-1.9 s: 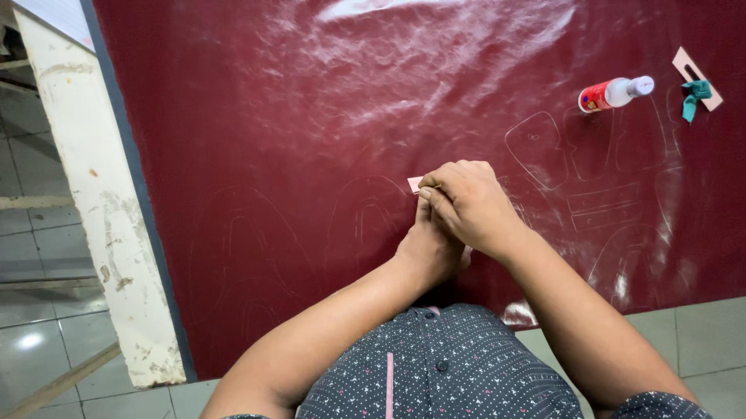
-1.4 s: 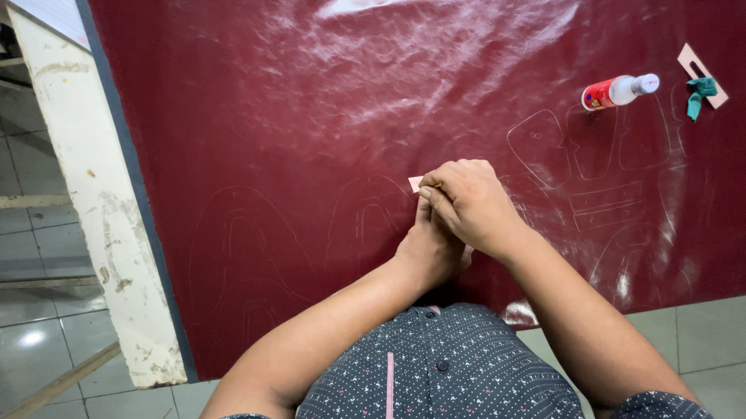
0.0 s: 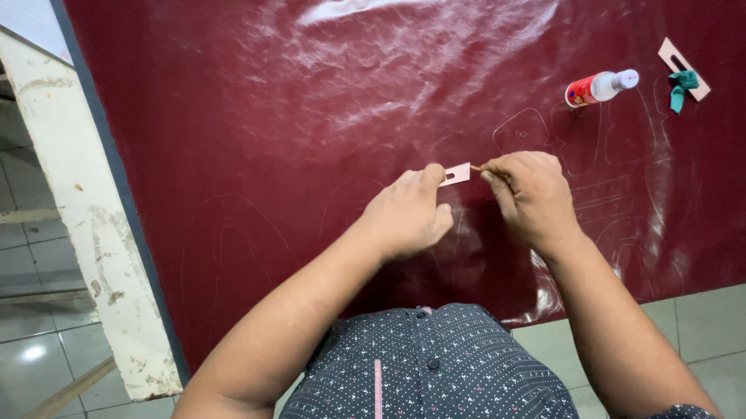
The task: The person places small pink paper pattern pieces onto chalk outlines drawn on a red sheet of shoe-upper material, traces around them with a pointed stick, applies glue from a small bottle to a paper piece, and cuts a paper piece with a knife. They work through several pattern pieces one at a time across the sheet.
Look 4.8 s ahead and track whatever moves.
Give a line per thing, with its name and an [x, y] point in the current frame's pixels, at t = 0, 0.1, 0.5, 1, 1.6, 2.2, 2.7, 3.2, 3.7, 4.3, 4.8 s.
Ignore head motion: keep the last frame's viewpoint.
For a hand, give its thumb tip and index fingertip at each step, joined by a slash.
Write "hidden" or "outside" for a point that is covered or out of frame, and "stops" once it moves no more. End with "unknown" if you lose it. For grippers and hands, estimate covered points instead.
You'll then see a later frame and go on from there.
pink paper pattern with two small holes: [452, 175] [451, 175] [452, 175] [450, 175] [434, 179] [434, 179] [434, 179] [434, 179] [430, 178] [433, 180] [433, 152]
thin gold pointed tracing stick: [481, 170] [481, 178] [467, 184] [470, 198] [479, 180] [477, 185] [466, 186] [458, 189] [439, 188] [469, 185] hidden
left hand: [444, 209]/[432, 186] [445, 197]/[433, 179] [438, 175]/[429, 168] [431, 191]/[429, 177] [436, 237]/[447, 198] [436, 241]/[449, 199] [438, 245]/[446, 200] [439, 247]/[447, 201] [443, 248]/[446, 203] [438, 243]/[443, 203] [440, 211]/[442, 175]
right hand: [484, 176]/[489, 171] [484, 182]/[489, 177] [470, 191]/[474, 186] [456, 197]/[459, 193] [475, 181]/[479, 176] [470, 186]/[472, 182] [457, 186]/[458, 182] [453, 193]/[456, 187] [436, 193]/[440, 186] [468, 181]/[465, 175] [459, 198]/[470, 159]

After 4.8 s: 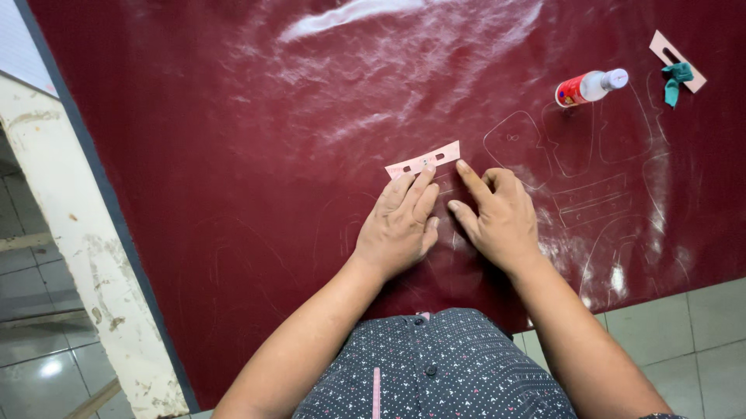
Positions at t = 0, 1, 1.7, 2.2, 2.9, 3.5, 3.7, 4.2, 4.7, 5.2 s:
pink paper pattern with two small holes: [424, 161] [423, 166] [423, 165] [422, 166] [422, 165] [424, 165] [405, 170] [395, 175] [422, 166] [440, 161]
thin gold pointed tracing stick: hidden hidden [471, 191] [474, 189] [472, 193] [488, 159] [410, 179] [398, 171] [468, 152] [477, 162]
left hand: [434, 220]/[434, 183] [451, 231]/[438, 181] [450, 235]/[434, 182] [449, 230]/[438, 177] [448, 231]/[435, 176] [454, 230]/[443, 177] [453, 234]/[447, 186] [450, 234]/[452, 185] [446, 228]/[442, 186] [436, 184]/[425, 162]
right hand: [453, 205]/[461, 166] [451, 207]/[462, 161] [449, 207]/[462, 164] [451, 209]/[465, 164] [451, 209]/[461, 166] [469, 163]/[463, 155] [414, 184]/[408, 178] [397, 177]/[395, 171] [461, 156]/[465, 152] [471, 166]/[475, 163]

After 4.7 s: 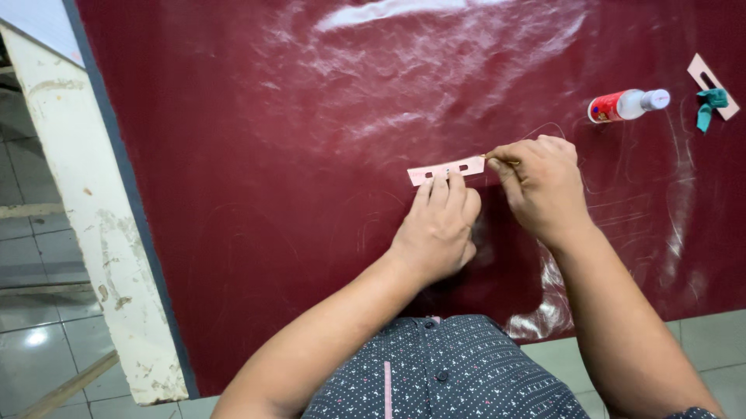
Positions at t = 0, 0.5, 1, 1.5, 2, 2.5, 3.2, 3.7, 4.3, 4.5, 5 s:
pink paper pattern with two small holes: [446, 170] [468, 166] [468, 166] [448, 167] [446, 170] [447, 170] [447, 170] [446, 170] [436, 173] [424, 176] [443, 229]
thin gold pointed tracing stick: [497, 159] [505, 171] [450, 185] [510, 173] [494, 176] [495, 179] [482, 179] [475, 177] [452, 182] [450, 176] hidden
left hand: [465, 234]/[466, 192] [461, 189]/[451, 165] [453, 154]/[445, 155] [457, 215]/[464, 176] [452, 231]/[462, 187] [451, 234]/[464, 190] [448, 234]/[458, 193] [452, 238]/[459, 191] [456, 239]/[458, 195] [454, 238]/[457, 192] [422, 277]/[432, 247]
right hand: [489, 163]/[494, 160] [498, 174]/[502, 172] [456, 193]/[458, 187] [504, 172]/[505, 169] [489, 175]/[489, 170] [490, 176]/[492, 173] [472, 179]/[471, 175] [464, 179]/[466, 175] [443, 185]/[446, 181] [444, 179]/[447, 176] [508, 258]/[518, 237]

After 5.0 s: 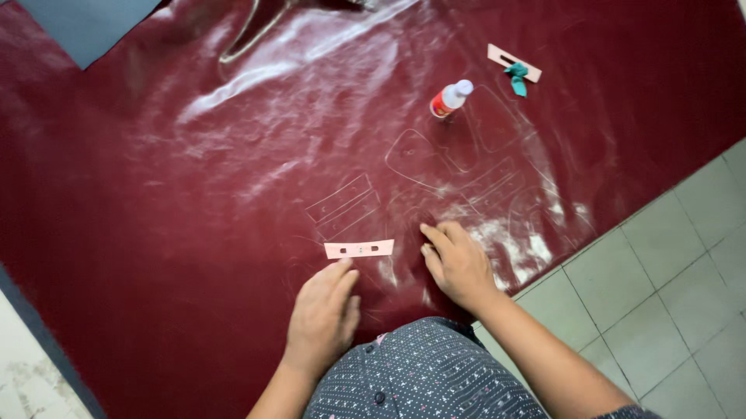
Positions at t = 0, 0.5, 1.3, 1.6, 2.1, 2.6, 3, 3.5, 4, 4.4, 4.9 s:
pink paper pattern with two small holes: [359, 249] [359, 249] [359, 249] [359, 249] [360, 243] [232, 264] [225, 268] stops
pink paper pattern with long slot: [514, 63] [514, 63] [514, 63] [512, 55] [481, 125] [376, 263] [384, 246] stops
left hand: [355, 299]/[351, 269] [343, 333]/[334, 304] [323, 346]/[293, 327] [325, 344]/[296, 325] [384, 285]/[368, 251] [276, 293]/[237, 268] [276, 298]/[234, 267] [283, 306]/[246, 271] stops
right hand: [425, 251]/[425, 230] outside [519, 107]/[526, 90] [528, 71]/[531, 65] [489, 148]/[493, 148] [398, 274]/[402, 266] [405, 257]/[412, 255] [409, 258]/[417, 257] stops

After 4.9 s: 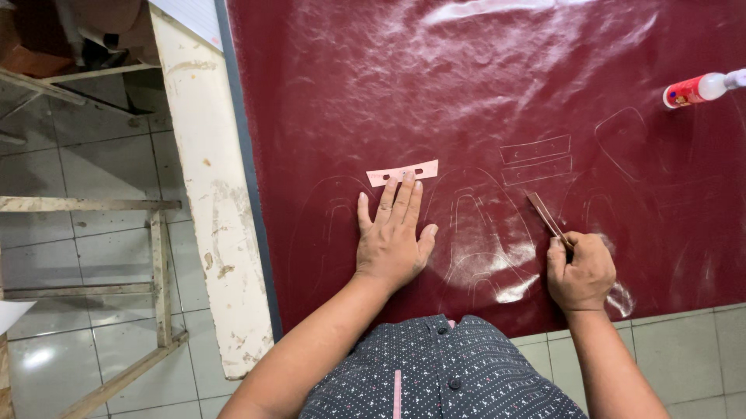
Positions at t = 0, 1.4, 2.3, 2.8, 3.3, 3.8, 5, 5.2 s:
pink paper pattern with two small holes: [402, 173] [403, 173] [402, 174] [402, 173] [402, 173] [402, 173] [411, 162] [452, 153]
pink paper pattern with long slot: [548, 219] [548, 220] [484, 235] hidden hidden hidden [468, 233] [468, 233]
thin gold pointed tracing stick: hidden hidden hidden hidden hidden hidden [444, 161] [484, 160]
left hand: [432, 230]/[414, 184] [432, 231]/[413, 184] [437, 228]/[419, 179] [434, 226]/[419, 179] [435, 227]/[420, 180] [434, 228]/[419, 181] [423, 217]/[409, 178] [425, 194]/[417, 156]
right hand: [556, 240]/[565, 242] [557, 241]/[565, 242] [503, 257]/[511, 250] [433, 205]/[437, 175] [433, 207]/[438, 176] [433, 208]/[438, 177] [445, 167]/[450, 159] [486, 161]/[486, 149]

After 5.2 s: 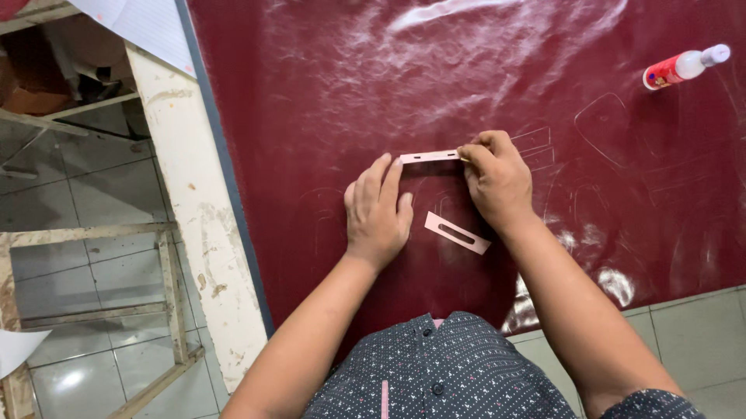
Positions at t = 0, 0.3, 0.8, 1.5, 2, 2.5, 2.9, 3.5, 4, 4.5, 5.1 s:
thin gold pointed tracing stick: [464, 159] [474, 187] [475, 182] stops
left hand: [408, 199]/[396, 162] [409, 178]/[404, 155] stops
right hand: [466, 160]/[464, 149] [468, 188]/[473, 166] [463, 190]/[475, 158] stops

